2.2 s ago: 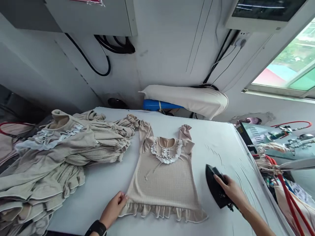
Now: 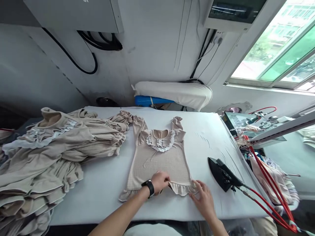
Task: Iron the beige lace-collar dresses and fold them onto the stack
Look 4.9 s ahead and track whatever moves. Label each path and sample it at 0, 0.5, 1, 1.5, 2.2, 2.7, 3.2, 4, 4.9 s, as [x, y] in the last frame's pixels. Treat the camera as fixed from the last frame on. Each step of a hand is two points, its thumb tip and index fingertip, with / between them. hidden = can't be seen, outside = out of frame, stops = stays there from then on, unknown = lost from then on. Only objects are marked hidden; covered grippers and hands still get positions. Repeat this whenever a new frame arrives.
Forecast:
beige lace-collar dress: [158, 163] [161, 162] [163, 167] [162, 166] [161, 168] [163, 168] [159, 164] [160, 161] [158, 161]
left hand: [167, 182]/[169, 183] [146, 189]/[149, 185] [128, 192]/[127, 193] [131, 207]/[133, 207] [132, 204]/[133, 205] [126, 198]/[125, 195] [134, 201]/[140, 195] [174, 190]/[175, 190] [188, 181]/[189, 177]
right hand: [190, 193]/[192, 182] [195, 191]/[198, 188] [192, 189]/[194, 191] [179, 209]/[173, 205] [160, 199]/[160, 202] [145, 211]/[136, 200] [188, 195]/[189, 188] [192, 184]/[193, 186] [193, 182]/[191, 181]

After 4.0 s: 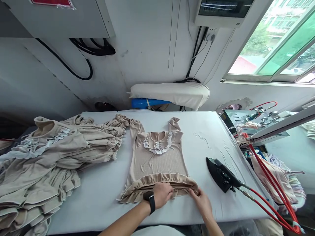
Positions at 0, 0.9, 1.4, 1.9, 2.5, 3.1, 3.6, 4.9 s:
beige lace-collar dress: [157, 164] [156, 164] [157, 163] [157, 163] [158, 165] [157, 165] [159, 167] [160, 176]
left hand: [172, 194]/[173, 194] [186, 183]/[187, 179] [185, 184]/[186, 181] [184, 183]/[184, 182] [184, 191]/[185, 192] [176, 198]/[181, 193] [163, 192]/[166, 193] [121, 202]/[124, 197]
right hand: [190, 186]/[192, 188] [192, 184]/[190, 184] [192, 185]/[193, 185] [192, 187]/[192, 187] [193, 189]/[193, 183] [197, 192]/[193, 184] [194, 200]/[191, 194] [147, 213]/[145, 202]

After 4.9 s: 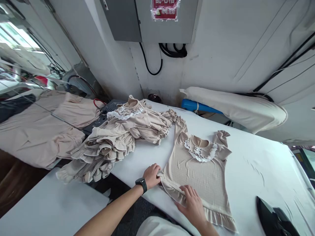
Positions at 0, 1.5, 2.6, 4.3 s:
left hand: [159, 178]/[161, 175] [164, 176]/[165, 176] [155, 177]/[156, 176] outside/[243, 235]
right hand: [179, 201]/[179, 190] [171, 185]/[171, 184] [166, 201]/[162, 188] unknown

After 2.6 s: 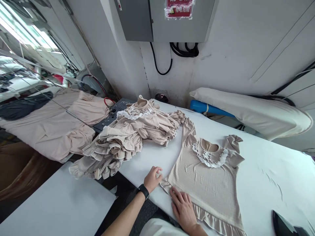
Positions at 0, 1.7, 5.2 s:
beige lace-collar dress: [207, 182] [206, 177] [193, 183]
black steam iron: [285, 226] hidden [287, 191]
left hand: [162, 179]/[163, 177] outside [167, 155]/[170, 154]

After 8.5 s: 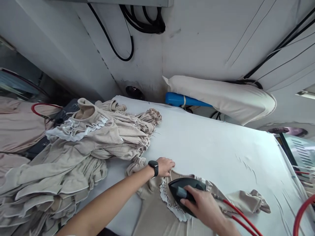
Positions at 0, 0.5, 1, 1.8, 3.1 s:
beige lace-collar dress: [170, 215] [169, 212] [170, 208] [171, 223] [181, 223]
black steam iron: [187, 193] [178, 185] [180, 181] [165, 197] [199, 214]
left hand: [170, 175]/[173, 171] [167, 166]/[167, 167] [152, 173]/[149, 176] [157, 170]/[156, 171] [167, 204]/[163, 213]
right hand: [185, 198]/[184, 191] [172, 187]/[174, 183] [176, 179]/[177, 175] [165, 212]/[168, 202] [194, 217]/[195, 210]

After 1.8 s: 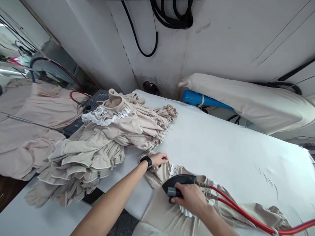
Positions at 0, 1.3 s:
beige lace-collar dress: [180, 213] [188, 215]
black steam iron: [179, 187] [209, 211]
left hand: [169, 162]/[168, 163] [176, 195]/[172, 203]
right hand: [176, 201]/[178, 194] [203, 213]/[204, 207]

